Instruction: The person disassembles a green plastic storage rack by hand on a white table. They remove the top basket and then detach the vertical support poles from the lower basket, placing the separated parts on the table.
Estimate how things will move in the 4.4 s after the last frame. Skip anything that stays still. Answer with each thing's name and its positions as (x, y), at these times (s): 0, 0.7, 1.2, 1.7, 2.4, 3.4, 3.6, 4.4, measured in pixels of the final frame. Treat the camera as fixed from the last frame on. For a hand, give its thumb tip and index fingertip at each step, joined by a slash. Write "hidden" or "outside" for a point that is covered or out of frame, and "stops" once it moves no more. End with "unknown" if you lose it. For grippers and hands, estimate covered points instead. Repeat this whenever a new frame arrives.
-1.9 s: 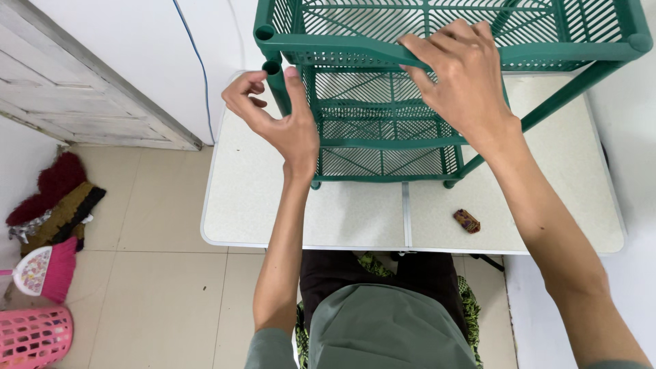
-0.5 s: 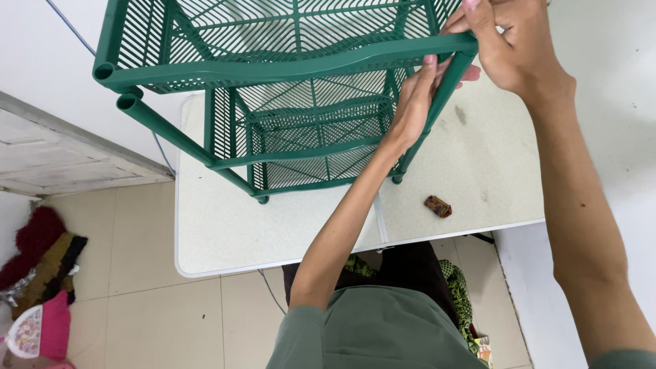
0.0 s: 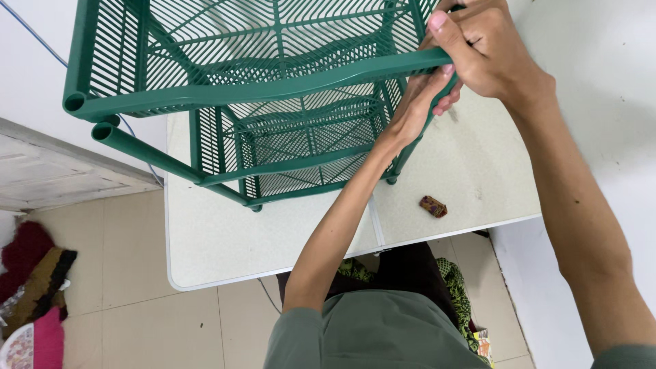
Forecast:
green plastic basket: (272, 46) (271, 44) (286, 27) (271, 31) (267, 41) (266, 47) (272, 47) (265, 39)
green plastic tiered rack: (302, 138) (301, 141) (311, 138) (299, 128) (298, 121) (296, 116) (294, 113) (295, 119)
green plastic pole: (436, 103) (443, 100) (448, 97) (431, 88) (433, 84) (422, 84) stops
left hand: (446, 65)/(451, 91) (443, 67)/(444, 102) (443, 68)/(446, 104) (440, 46)/(451, 76) (438, 47)/(435, 91) (426, 48)/(432, 86) (428, 48)/(429, 89) (426, 50)/(423, 99)
right hand: (438, 20)/(427, 53) (445, 22)/(430, 52) (440, 21)/(424, 41) (438, 13)/(436, 16) (447, 15)/(453, 19) (444, 1)/(444, 27) (447, 4)/(451, 27) outside/(446, 6)

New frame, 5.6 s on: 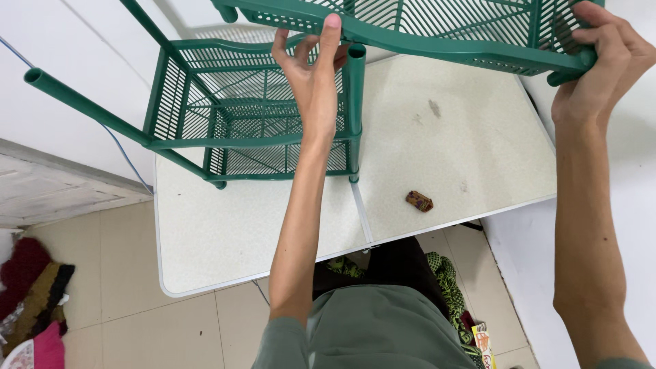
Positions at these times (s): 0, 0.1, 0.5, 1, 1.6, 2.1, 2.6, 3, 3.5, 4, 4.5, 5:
green plastic basket: (430, 23) (456, 22) (567, 35) (496, 93) (462, 147) (467, 147) (473, 131) (491, 121) (479, 108) stops
green plastic tiered rack: (261, 108) (261, 108) (261, 108) (261, 108) (261, 108) (261, 108) (261, 108) (261, 108) (261, 108) (261, 108) (251, 101) (256, 121)
green plastic pole: (355, 90) (355, 90) (355, 90) (355, 90) (355, 90) (355, 90) (355, 90) (355, 90) (355, 90) (355, 90) (343, 79) (371, 66)
left hand: (335, 33)/(283, 22) (350, 16)/outside outside (449, 96)/(427, 92) (395, 163)/(402, 176) (402, 181)/(385, 166) (417, 171)/(401, 155) (433, 177)/(421, 167) (422, 165)/(418, 158) (364, 153)/(363, 159) (308, 136)/(290, 128) (364, 118)/(353, 103)
right hand: (590, 41)/(577, 18) (599, 44)/(586, 25) (638, 93)/(640, 68) (580, 166)/(582, 155) (535, 187)/(537, 173) (547, 192)/(548, 187) (553, 168)/(568, 165) (509, 165)/(522, 166) (495, 166)/(514, 163) (428, 102)/(428, 114) (336, 57)/(331, 70) (353, 29)/(360, 45)

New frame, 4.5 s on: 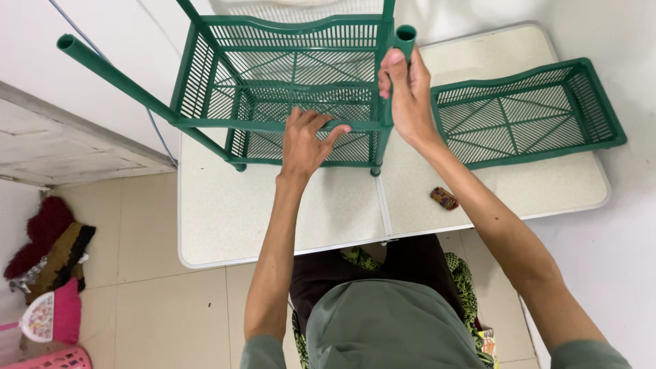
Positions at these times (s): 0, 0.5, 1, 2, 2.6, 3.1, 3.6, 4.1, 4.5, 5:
green plastic tiered rack: (289, 87) (293, 108) (292, 103) (298, 104) (295, 102) stops
green plastic pole: (397, 74) (426, 63) (429, 62) (434, 64) (432, 59) (431, 58) (433, 61) (434, 61) (439, 61) (437, 57)
left hand: (350, 129)/(331, 119) (409, 115)/(398, 99) (416, 116)/(414, 93) (416, 117)/(408, 104) (412, 115)/(406, 103) (415, 118)/(400, 110) (412, 120)/(404, 114) (406, 119)/(404, 103) stops
right hand: (397, 51)/(386, 64) (417, 24)/(420, 40) (421, 26)/(439, 49) (427, 35)/(433, 54) (422, 43)/(423, 54) (411, 47)/(424, 70) (413, 59)/(432, 74) (415, 47)/(418, 73) (419, 70)/(440, 77) (415, 51)/(419, 70)

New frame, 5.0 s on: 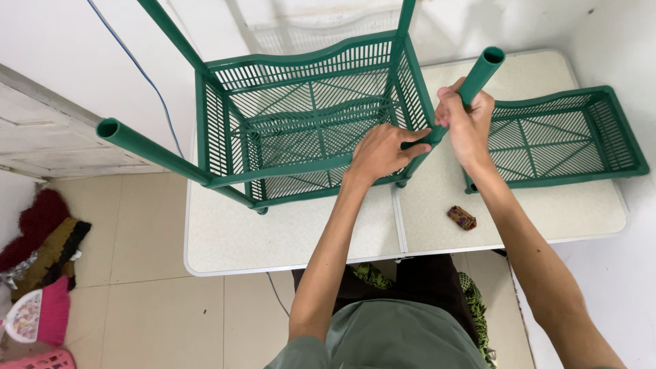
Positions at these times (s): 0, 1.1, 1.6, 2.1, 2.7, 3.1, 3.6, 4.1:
right hand: (445, 88)/(447, 107) (447, 102)/(457, 120) (447, 97)/(446, 111) (447, 106)/(463, 121) (444, 101)/(444, 111) (449, 122)/(465, 126) (449, 103)/(446, 117) (455, 116)/(460, 127)

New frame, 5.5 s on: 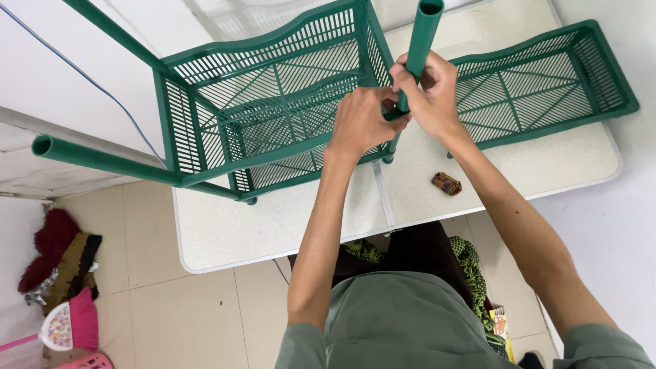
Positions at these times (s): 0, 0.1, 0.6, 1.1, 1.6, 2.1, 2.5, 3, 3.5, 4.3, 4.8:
green plastic pole: (415, 58) (420, 60) (427, 57) (431, 52) (425, 51) (419, 51) (422, 40) (468, 46) (480, 98) (449, 114) (449, 109)
left hand: (402, 120)/(394, 110) (408, 120)/(396, 105) (414, 120)/(402, 107) (412, 117)/(403, 105) (415, 114)/(397, 108) (417, 115)/(396, 109) (417, 112)/(397, 106) (410, 110)/(407, 99) (407, 107)/(402, 109) (466, 159)/(459, 143) (458, 151)/(457, 142)
right hand: (397, 69)/(398, 69) (402, 70)/(401, 71) (422, 83)/(427, 87) (415, 64)/(413, 74) (420, 78)/(427, 83) (413, 76)/(422, 83) (408, 63)/(407, 75) (476, 35)/(453, 49) (483, 97)/(473, 88) (450, 124)/(458, 108) (457, 126)/(455, 113)

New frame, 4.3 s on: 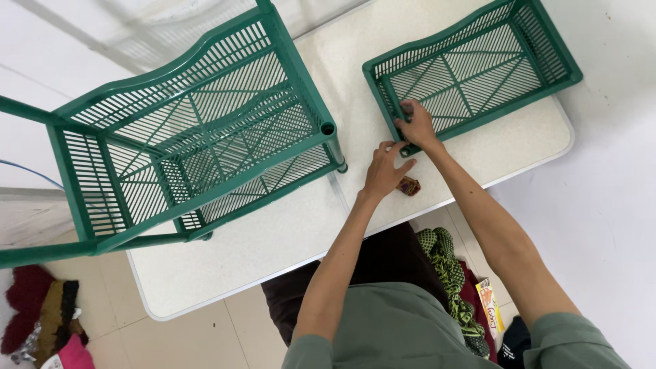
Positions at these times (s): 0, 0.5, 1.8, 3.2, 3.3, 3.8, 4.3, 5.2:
green plastic tiered rack: (195, 138) (195, 138) (202, 138) (253, 127) (253, 126) (260, 126) (264, 122) (248, 111)
green plastic pole: (397, 108) (394, 104) (337, 158) hidden hidden hidden hidden hidden
green plastic pole: (41, 253) (41, 253) (41, 253) (78, 220) (87, 210) (103, 208) (96, 199) (78, 208)
left hand: (413, 161)/(405, 143) (405, 153)/(404, 142) (60, 277)/(36, 280) (129, 249)/(152, 225) (126, 256)/(156, 226) (144, 241)/(182, 237) (139, 234)/(179, 232) (126, 242)/(172, 234)
right hand: (398, 119)/(403, 101) (404, 123)/(399, 109) (232, 171)/(252, 166) outside outside (10, 269)/(42, 266) (10, 271)/(22, 268) outside

